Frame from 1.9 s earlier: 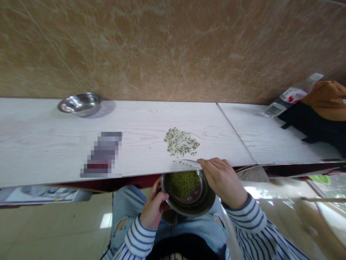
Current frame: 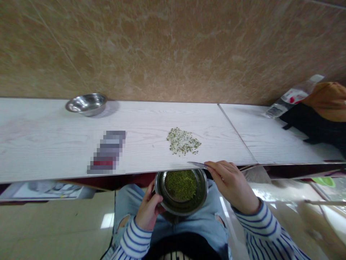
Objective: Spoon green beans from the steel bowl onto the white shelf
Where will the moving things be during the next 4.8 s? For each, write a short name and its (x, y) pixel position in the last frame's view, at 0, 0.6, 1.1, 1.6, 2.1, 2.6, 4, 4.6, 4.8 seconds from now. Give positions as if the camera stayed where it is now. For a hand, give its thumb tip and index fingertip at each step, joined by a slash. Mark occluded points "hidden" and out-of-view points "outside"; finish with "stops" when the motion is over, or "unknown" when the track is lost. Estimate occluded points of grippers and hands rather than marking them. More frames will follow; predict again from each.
metal spoon: (200, 164) (184, 156) (178, 146) (181, 139) (180, 141) (176, 117) (175, 150) (182, 141) (183, 148)
left hand: (163, 196)/(159, 179) (162, 192)/(158, 177) (160, 190)/(156, 176) (161, 189)/(156, 175) (160, 188)/(156, 175) (158, 191)/(154, 177) (160, 191)/(156, 176) stops
right hand: (210, 171)/(204, 164) (192, 162)/(187, 156) (185, 149)/(182, 145) (188, 141)/(185, 137) (188, 144)/(184, 141) (182, 117)/(181, 118) (182, 145)/(177, 148) (190, 142)/(185, 141) (189, 148)/(185, 146)

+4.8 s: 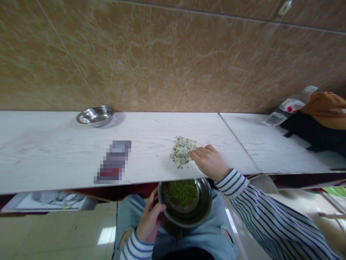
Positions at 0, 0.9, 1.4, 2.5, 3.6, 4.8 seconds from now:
steel bowl with green beans: (185, 200) (190, 199) (194, 199) (196, 200) stops
metal spoon: (187, 157) (208, 148) (203, 157) (199, 165) (194, 161) (215, 163)
left hand: (165, 204)/(160, 186) (172, 205)/(166, 187) (175, 204)/(169, 187) (178, 205)/(172, 187) stops
right hand: (193, 157)/(189, 155) (214, 153)/(211, 148) (210, 163)/(206, 155) (209, 172)/(203, 164) (203, 166)/(197, 162) (227, 172)/(220, 165)

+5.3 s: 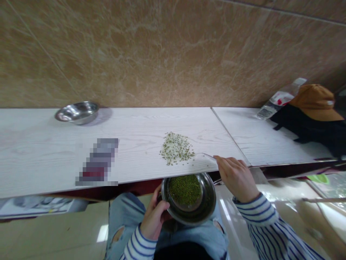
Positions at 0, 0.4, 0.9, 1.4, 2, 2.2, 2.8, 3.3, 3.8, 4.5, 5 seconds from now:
steel bowl with green beans: (189, 196) (191, 197) (189, 197) (181, 199) (188, 198) (189, 197) (180, 198) (178, 194) (178, 196) stops
metal spoon: (210, 157) (202, 163) (198, 165) (190, 165) (191, 172) (193, 173) (178, 164) (177, 153) (175, 157) (158, 145) (163, 154)
left hand: (168, 202)/(164, 185) (171, 203)/(167, 185) (168, 204)/(164, 186) (160, 207)/(155, 188) (167, 204)/(163, 185) (170, 203)/(165, 184) (159, 204)/(154, 184) (157, 200)/(153, 183) (157, 202)/(154, 184) (153, 205)/(150, 186) (156, 204)/(152, 185)
right hand: (220, 164)/(214, 157) (212, 172)/(206, 163) (208, 174)/(201, 165) (202, 172)/(195, 165) (204, 178)/(196, 172) (208, 181)/(198, 175) (188, 167)/(181, 163) (187, 155)/(182, 151) (185, 161)/(179, 157) (166, 142)/(166, 144) (171, 149)/(168, 150)

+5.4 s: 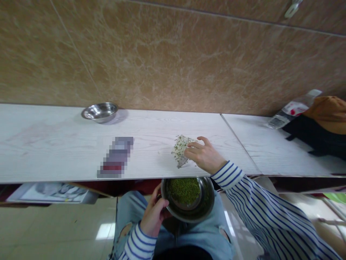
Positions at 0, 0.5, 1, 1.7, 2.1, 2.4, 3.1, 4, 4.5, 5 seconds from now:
metal spoon: (183, 161) (188, 157) (189, 145) (182, 136) (184, 140) (186, 146) (188, 158) (184, 168) (189, 166) (190, 168)
right hand: (189, 154)/(186, 156) (194, 158)/(190, 155) (199, 149)/(194, 144) (188, 135)/(185, 135) (193, 141)/(187, 140) (195, 148)/(189, 146) (196, 160)/(190, 157) (193, 172)/(186, 167) (201, 171)/(193, 166) (201, 173)/(194, 168)

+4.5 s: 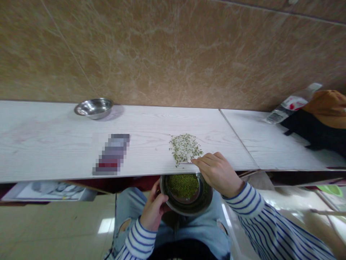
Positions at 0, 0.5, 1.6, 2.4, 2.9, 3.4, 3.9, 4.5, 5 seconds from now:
metal spoon: (188, 162) (188, 164) (180, 171) (184, 163) (182, 150) (185, 144) (187, 145) (188, 131) (186, 139)
right hand: (199, 167)/(192, 162) (199, 169)/(192, 164) (190, 177)/(182, 170) (192, 167)/(186, 163) (190, 151)/(185, 149) (194, 146)/(189, 143) (198, 147)/(193, 143) (196, 132)/(193, 130) (194, 140)/(190, 138)

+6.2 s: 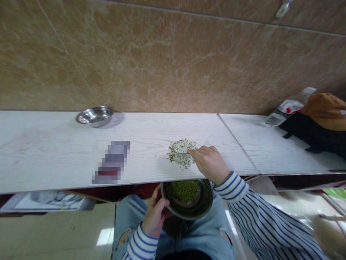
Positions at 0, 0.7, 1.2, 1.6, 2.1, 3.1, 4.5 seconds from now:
metal spoon: (184, 154) (176, 157) (178, 159) (184, 164) (181, 167) (181, 168) (180, 171)
right hand: (194, 157)/(188, 153) (185, 156)/(181, 157) (185, 158)/(180, 158) (192, 165)/(187, 162) (190, 169)/(184, 167) (192, 172)/(185, 166) (191, 177)/(184, 171)

